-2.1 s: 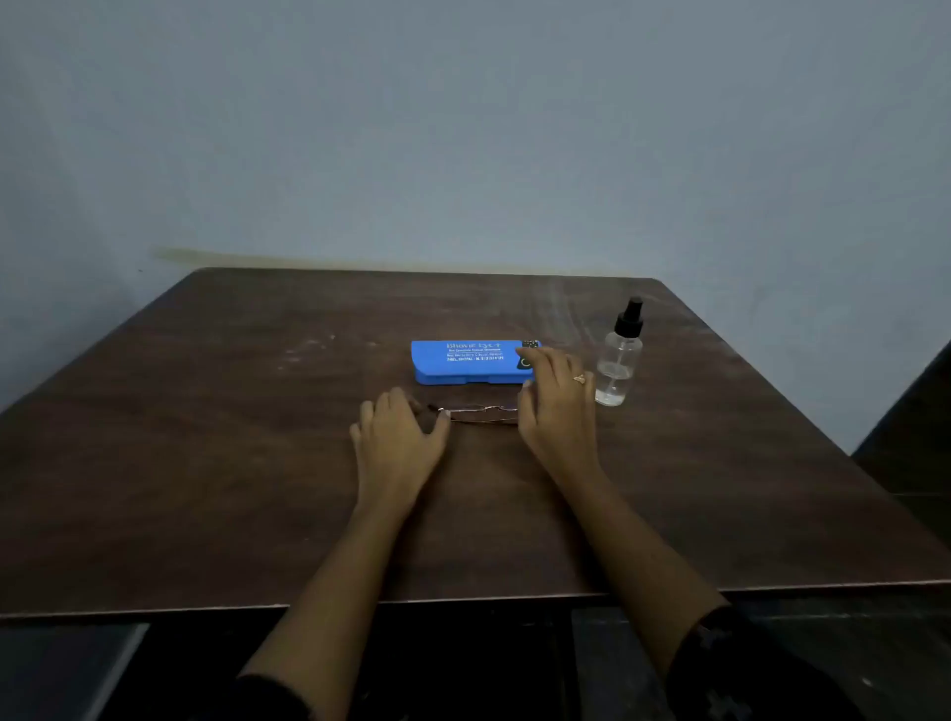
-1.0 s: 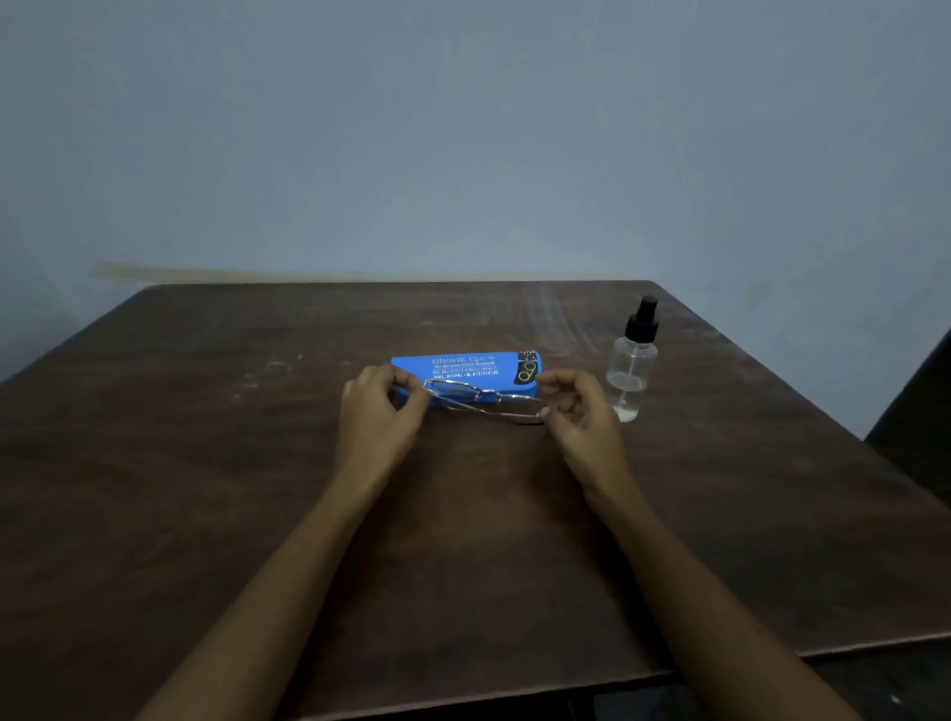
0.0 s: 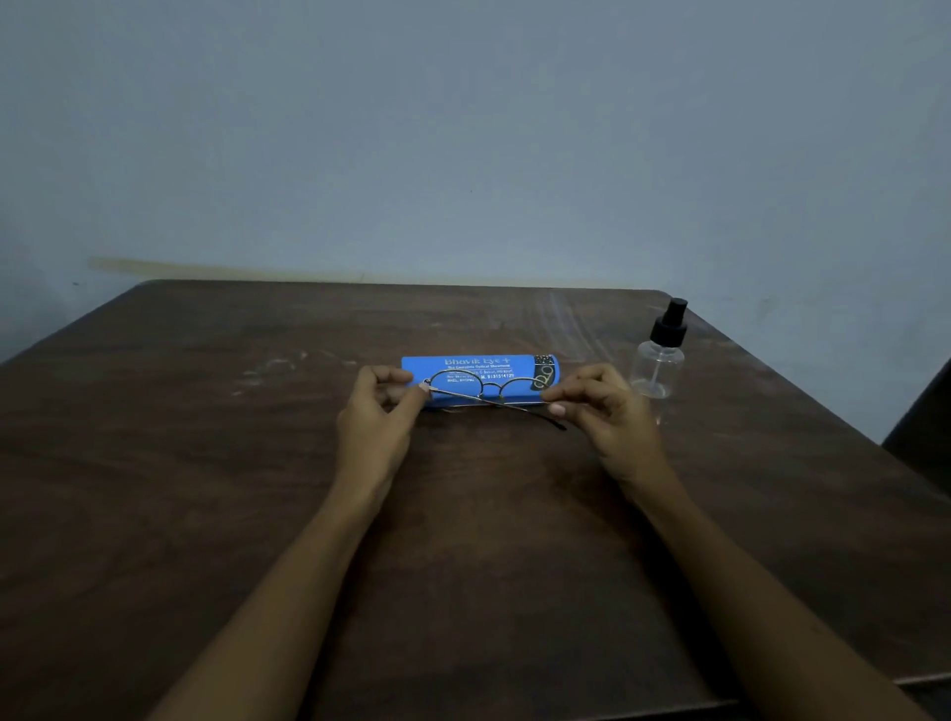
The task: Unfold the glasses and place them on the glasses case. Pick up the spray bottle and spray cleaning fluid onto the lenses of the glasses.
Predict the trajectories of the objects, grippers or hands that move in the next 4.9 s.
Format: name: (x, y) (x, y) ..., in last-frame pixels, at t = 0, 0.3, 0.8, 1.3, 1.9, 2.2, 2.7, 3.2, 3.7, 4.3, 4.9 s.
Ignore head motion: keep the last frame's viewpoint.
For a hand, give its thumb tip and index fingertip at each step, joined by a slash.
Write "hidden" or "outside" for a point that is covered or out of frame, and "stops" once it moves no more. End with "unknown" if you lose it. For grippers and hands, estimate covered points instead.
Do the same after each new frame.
metal-framed glasses: (492, 392) (506, 411) (507, 423) (508, 424) (508, 419) (508, 419) (503, 418) stops
left hand: (425, 383)/(417, 376) (439, 394)/(451, 391) (440, 413)/(455, 405) (441, 417)/(452, 394) (437, 411)/(445, 395) (435, 408)/(442, 392) (434, 407)/(441, 391) (441, 413)/(444, 398) (428, 402)/(436, 399) stops
right hand: (551, 407)/(546, 377) (569, 400)/(558, 387) (567, 410)/(557, 402) (565, 411)/(556, 400) (563, 410)/(555, 396) (564, 409)/(555, 400) (572, 399)/(573, 402) (573, 397)/(578, 395) (570, 397)/(572, 391) (630, 370)/(710, 323) (624, 360)/(691, 288)

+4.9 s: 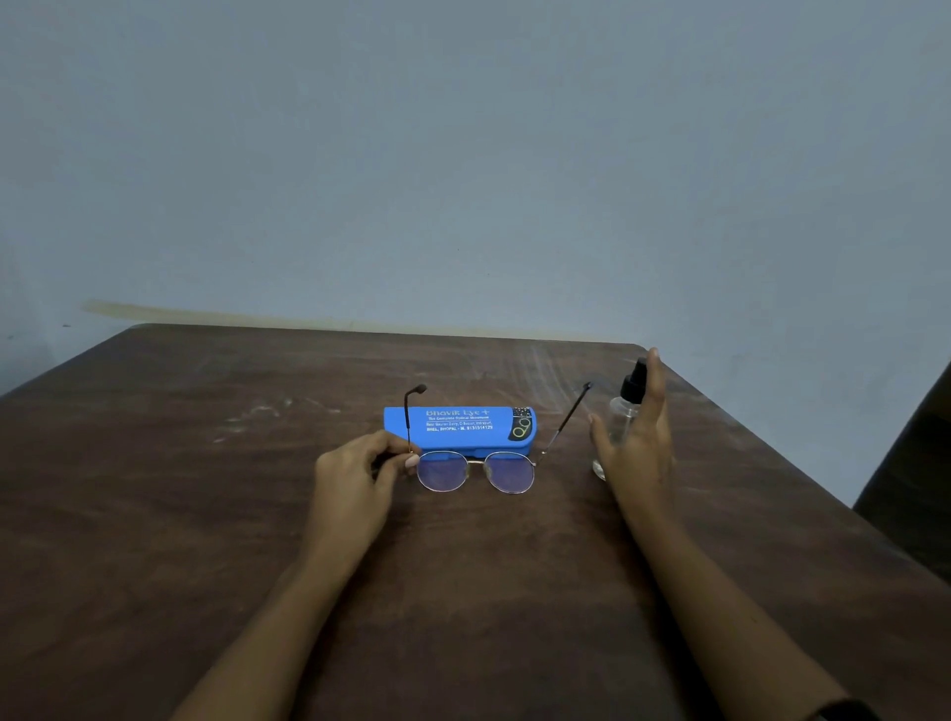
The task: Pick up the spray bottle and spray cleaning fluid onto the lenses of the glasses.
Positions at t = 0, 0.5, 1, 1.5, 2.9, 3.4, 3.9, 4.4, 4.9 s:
metal-framed glasses: (475, 465) (451, 443) (413, 406) (412, 409) (416, 414) (410, 413) (410, 413) (406, 411) (383, 378)
clear spray bottle with black nozzle: (623, 421) (603, 449) (447, 462) (446, 474) (451, 477) (485, 463) (487, 464) (485, 459) (445, 465)
left hand: (410, 455)/(416, 452) (379, 437)/(386, 437) (341, 423)/(352, 416) (348, 422)/(357, 414) (350, 427)/(358, 421) (333, 426)/(344, 420) stops
right hand: (596, 414)/(655, 348) (577, 423)/(628, 356) (416, 443)/(398, 377) (417, 454)/(401, 402) (421, 460)/(405, 404) (456, 444)/(451, 383) (459, 444)/(455, 387) (459, 439)/(453, 373) (411, 452)/(401, 378)

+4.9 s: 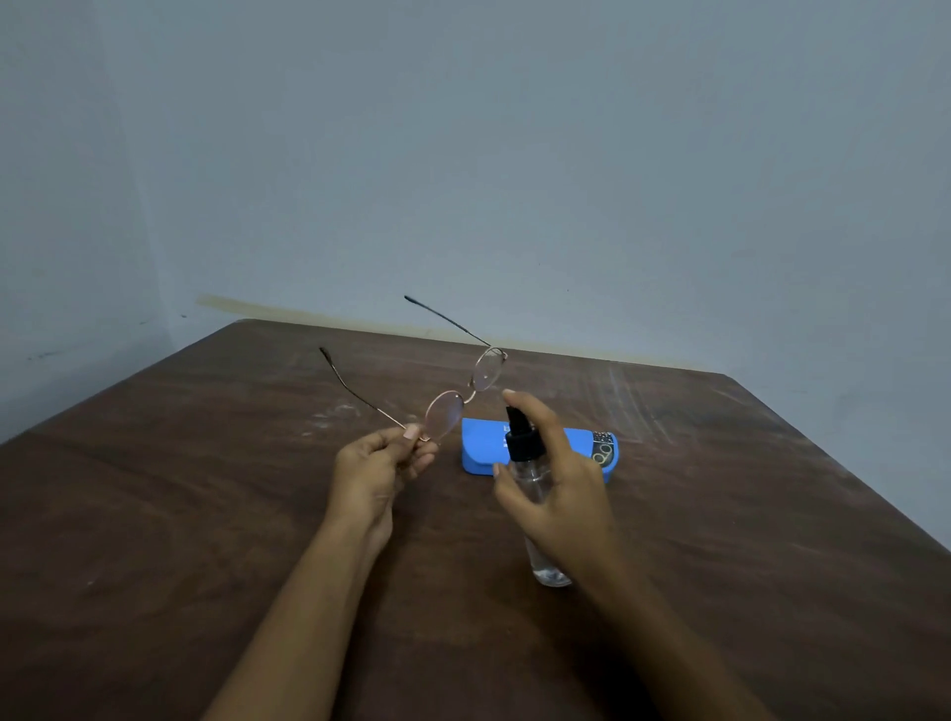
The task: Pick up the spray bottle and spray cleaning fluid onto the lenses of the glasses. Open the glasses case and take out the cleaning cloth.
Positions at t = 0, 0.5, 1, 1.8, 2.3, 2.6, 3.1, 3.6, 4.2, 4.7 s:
metal-framed glasses: (468, 392) (456, 386) (457, 391) (477, 409) (480, 409) (477, 409) (500, 425) (546, 462) (551, 479) (551, 483)
clear spray bottle with black nozzle: (535, 491) (474, 473) (486, 480) (546, 457) (546, 461) (548, 458) (595, 445) (698, 455) (715, 469) (722, 467)
left hand: (414, 430)/(422, 430) (415, 441)/(422, 436) (418, 447)/(426, 439) (425, 458)/(435, 449) (427, 459)/(436, 450) (425, 458)/(437, 450) (439, 461)/(450, 452) (477, 466)/(488, 465) stops
right hand: (497, 471)/(495, 396) (441, 455)/(431, 396) (453, 461)/(443, 395) (519, 431)/(522, 368) (519, 438)/(522, 375) (521, 434)/(529, 368) (575, 427)/(613, 354) (672, 440)/(720, 394) (688, 457)/(738, 413) (663, 442)/(655, 416)

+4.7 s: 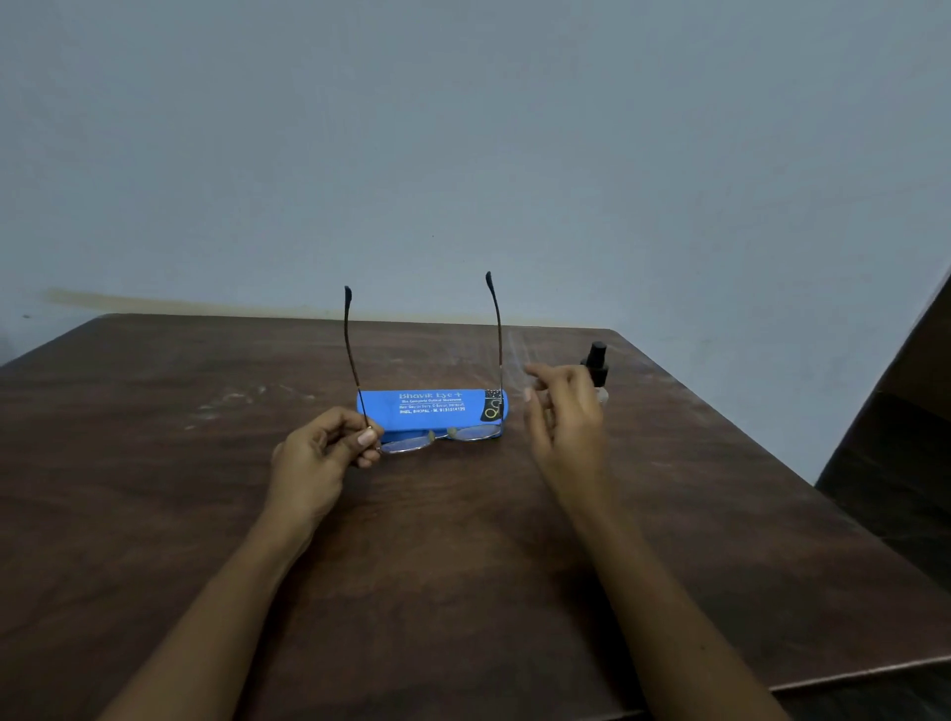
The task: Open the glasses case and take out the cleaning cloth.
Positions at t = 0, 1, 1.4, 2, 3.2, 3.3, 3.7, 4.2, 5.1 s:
blue glasses case: (432, 413) (432, 413) (432, 413) (432, 413) (429, 399) stops
left hand: (370, 430)/(381, 429) (366, 452)/(380, 437) (365, 468)/(377, 445) (357, 463)/(375, 448) (383, 398)/(363, 361) (385, 397)/(362, 360) (390, 402)/(361, 364) stops
right hand: (532, 385)/(527, 364) (517, 438)/(500, 429) (509, 452)/(498, 444) (510, 453)/(510, 446) (447, 409)/(448, 379) (443, 406)/(442, 378) (443, 398)/(439, 380) (439, 390)/(437, 378) (438, 384)/(436, 375)

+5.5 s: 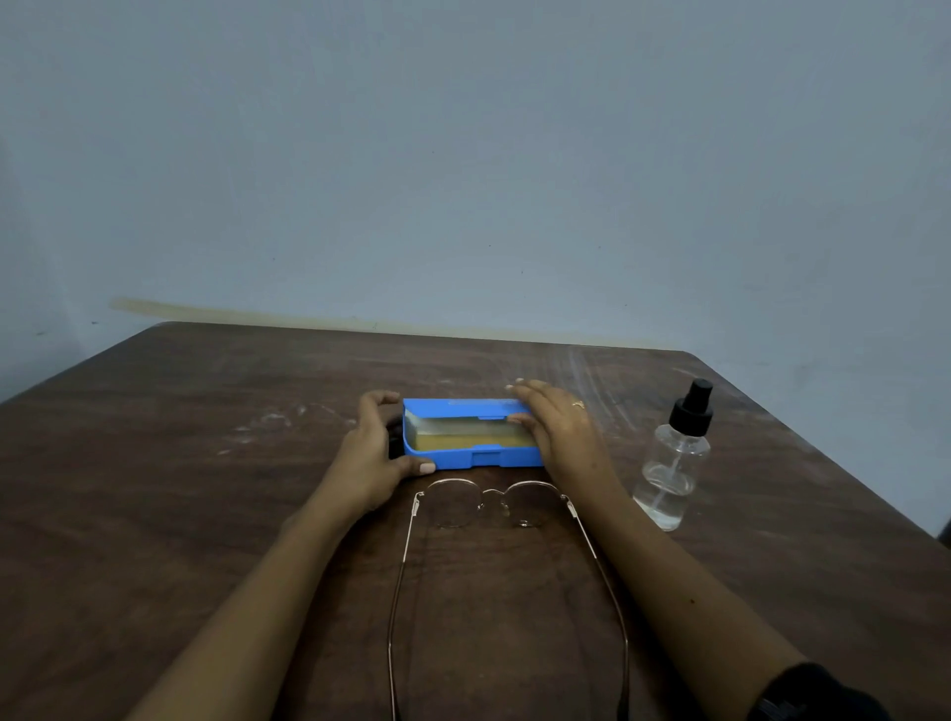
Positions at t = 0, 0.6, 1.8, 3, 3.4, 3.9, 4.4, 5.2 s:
yellow cleaning cloth: (474, 442) (474, 442) (475, 444) (492, 430) (501, 420) (450, 410) (447, 410) (479, 410)
left hand: (431, 465)/(400, 398) (426, 462)/(414, 382) (428, 461)/(417, 387) (424, 436)/(390, 371) (483, 416)/(485, 383) (439, 378)/(448, 376) (424, 384)/(426, 377) (446, 393)/(452, 365)
right hand: (522, 404)/(513, 389) (546, 395)/(545, 395) (542, 427)/(537, 427) (538, 401)/(536, 395) (528, 385)/(508, 380) (521, 373)/(501, 373) (478, 427)/(455, 423) (493, 416)/(479, 393)

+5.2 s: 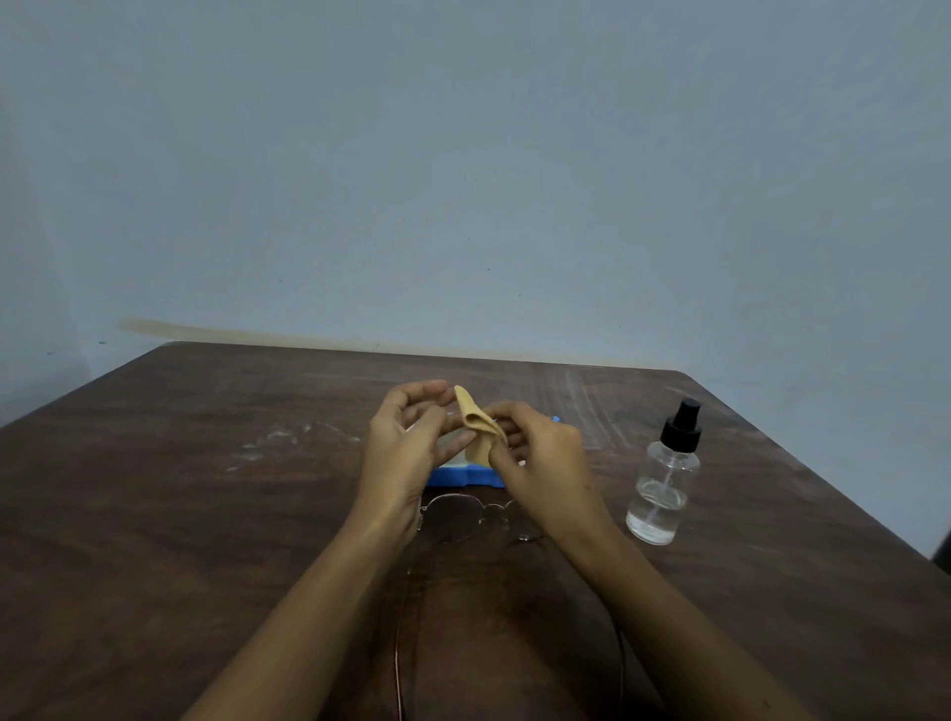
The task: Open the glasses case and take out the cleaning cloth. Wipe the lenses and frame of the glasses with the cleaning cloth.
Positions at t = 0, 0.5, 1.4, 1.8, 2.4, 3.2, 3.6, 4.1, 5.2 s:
metal-framed glasses: (495, 514) (495, 514) (495, 514) (494, 504) (459, 479) (468, 460) (465, 451) (476, 460) (475, 468)
yellow cleaning cloth: (480, 427) (487, 446) (585, 500) (581, 488) (589, 518) (439, 460) (430, 459) (434, 467) (440, 466)
left hand: (448, 411)/(454, 384) (464, 419)/(471, 417) (418, 530)/(439, 492) (411, 511)/(420, 504) (393, 469)/(369, 488) (408, 462)/(382, 483) (403, 461)/(386, 475) (408, 464)/(391, 479) (398, 468)/(393, 483)
right hand: (493, 432)/(480, 411) (490, 419)/(478, 428) (585, 465)/(574, 472) (586, 460)/(569, 463) (594, 487)/(588, 502) (439, 475)/(438, 474) (434, 486)/(418, 467) (445, 494)/(438, 482) (438, 510)/(424, 481)

